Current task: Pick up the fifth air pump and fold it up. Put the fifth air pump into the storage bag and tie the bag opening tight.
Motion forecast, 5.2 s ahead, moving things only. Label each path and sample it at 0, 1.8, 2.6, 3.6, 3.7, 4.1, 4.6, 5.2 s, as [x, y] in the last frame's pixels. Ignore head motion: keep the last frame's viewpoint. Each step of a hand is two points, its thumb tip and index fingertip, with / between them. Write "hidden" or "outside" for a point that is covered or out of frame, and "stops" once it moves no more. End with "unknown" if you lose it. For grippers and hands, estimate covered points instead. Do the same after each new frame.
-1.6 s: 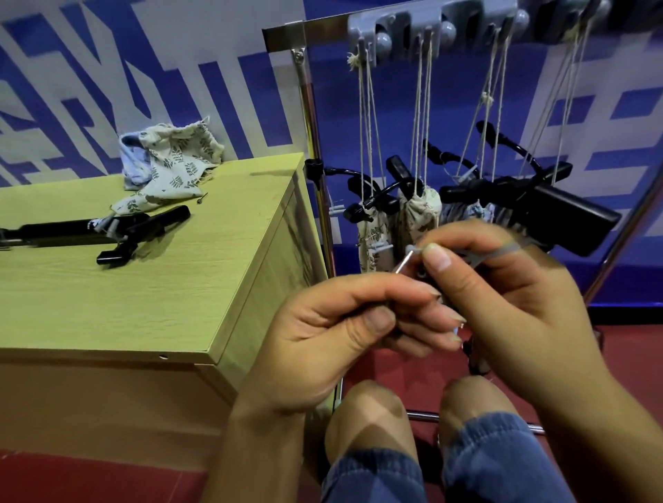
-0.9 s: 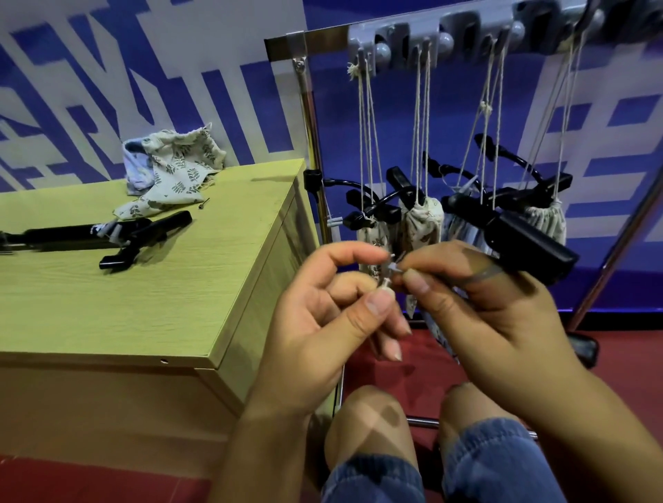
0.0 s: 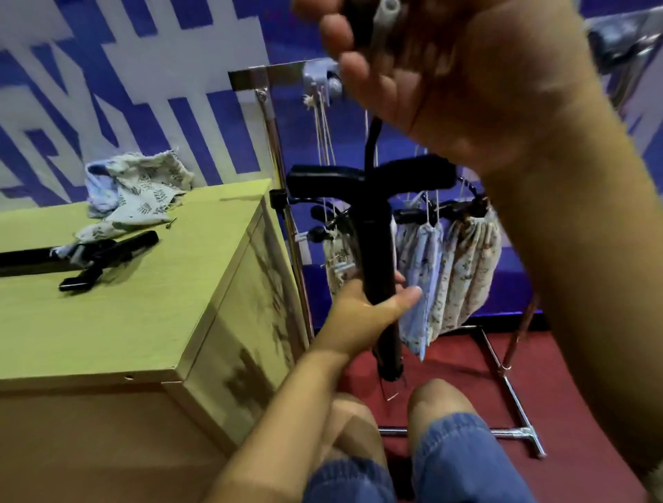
black air pump with T-handle: [377, 259] [288, 139] outside [398, 150] [396, 165] [474, 107] [522, 101] [643, 76]
white leaf-print drawstring bag: [143, 192] outside [458, 263] [370, 293] [368, 294] [393, 309] [413, 291] [430, 369]
left hand: [420, 292]/[409, 285] outside [327, 127]/[341, 111] [346, 292]/[374, 240] [340, 292]/[366, 231] [312, 301]/[315, 291] [340, 289]/[348, 260] [394, 288]/[407, 294]
right hand: outside [275, 229]/[279, 208] [415, 255]/[429, 211] [369, 267]/[388, 237] [371, 271]/[394, 243] [436, 241]/[450, 216] [438, 229]/[465, 202] [516, 118]/[533, 102]

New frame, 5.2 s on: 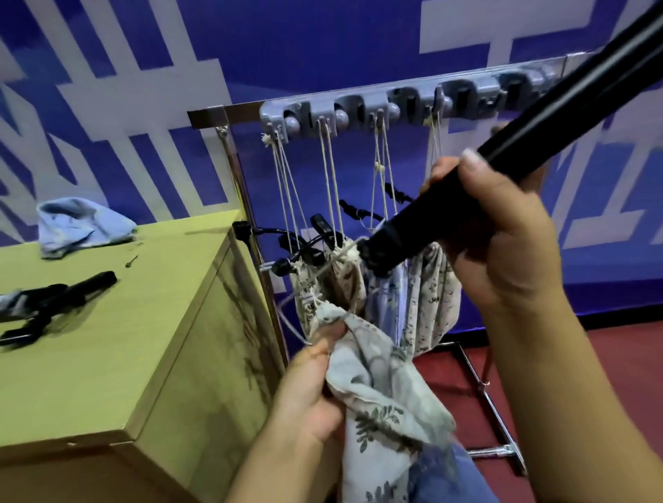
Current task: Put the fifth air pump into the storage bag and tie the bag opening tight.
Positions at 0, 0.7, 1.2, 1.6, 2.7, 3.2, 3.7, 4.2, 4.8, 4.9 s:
black air pump with T-handle: [544, 130] [449, 197] [384, 221] [305, 223] [380, 273] [346, 285] [331, 297] [334, 294] [371, 293] [364, 296]
white leaf-print drawstring bag: [381, 415] [331, 393] [322, 426] [320, 409] [365, 383] [347, 405] [328, 420] [350, 412] [352, 382] [354, 384]
left hand: [355, 322]/[368, 328] [339, 286]/[362, 280] [409, 311]/[387, 273] [339, 276]/[334, 260] [334, 318]/[332, 279] [338, 315]/[337, 322] [313, 309]/[324, 312] [307, 301]/[314, 306] [154, 315]/[198, 284] [177, 300]/[182, 266]
right hand: [441, 166]/[460, 148] [334, 319]/[359, 268] [327, 330]/[340, 284] [363, 333]/[363, 337] [416, 257]/[403, 268] [339, 319]/[385, 309] [328, 325]/[322, 315] [350, 316]/[344, 303] [529, 226]/[486, 245] [529, 221]/[460, 243]

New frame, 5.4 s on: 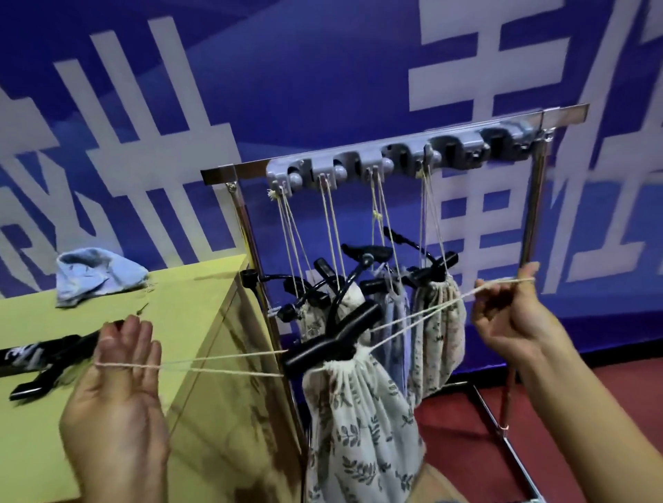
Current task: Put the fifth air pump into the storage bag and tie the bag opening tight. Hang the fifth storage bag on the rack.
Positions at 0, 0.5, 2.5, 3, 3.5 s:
black air pump with T-handle: [336, 344] [342, 396] hidden hidden hidden
left hand: [109, 332]/[125, 318] [296, 170]/[338, 196] unknown
right hand: [531, 256]/[497, 276] [389, 181]/[361, 218] unknown

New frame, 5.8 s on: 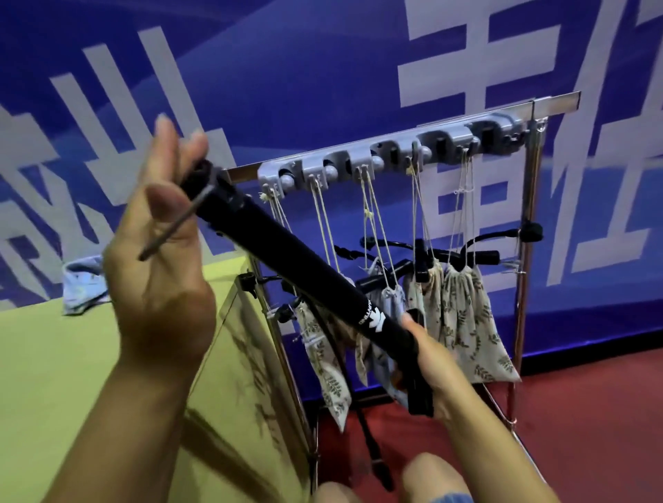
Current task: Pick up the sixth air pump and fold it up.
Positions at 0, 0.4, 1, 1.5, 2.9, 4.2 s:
black air pump with T-handle: [306, 275] [422, 198] [477, 217] [489, 223] [374, 363] [262, 355]
right hand: [397, 316]/[384, 344] [348, 343]/[339, 350] [351, 323]/[335, 329] [345, 324]/[338, 338] [337, 406]/[324, 427] [197, 289]/[195, 307]

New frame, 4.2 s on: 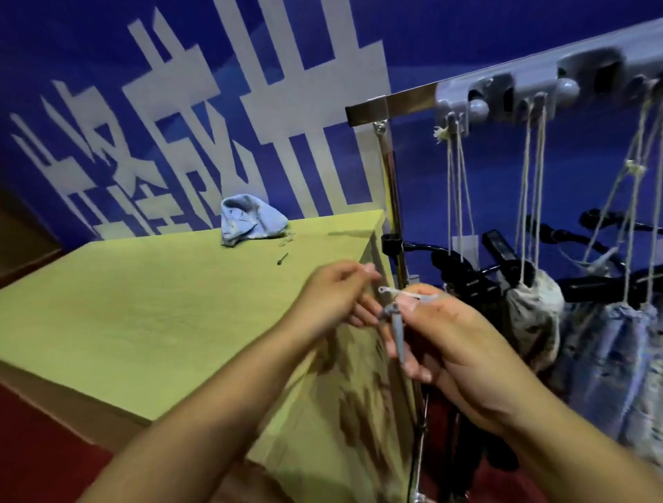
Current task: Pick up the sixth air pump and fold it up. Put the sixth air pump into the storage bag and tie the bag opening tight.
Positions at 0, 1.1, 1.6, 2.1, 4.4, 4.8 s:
black air pump with T-handle: [479, 436] outside outside hidden hidden hidden
left hand: [368, 270]/[383, 278] [352, 316]/[341, 300] outside outside unknown
right hand: [367, 280]/[358, 304] [428, 349]/[412, 364] outside/[411, 481] outside unknown

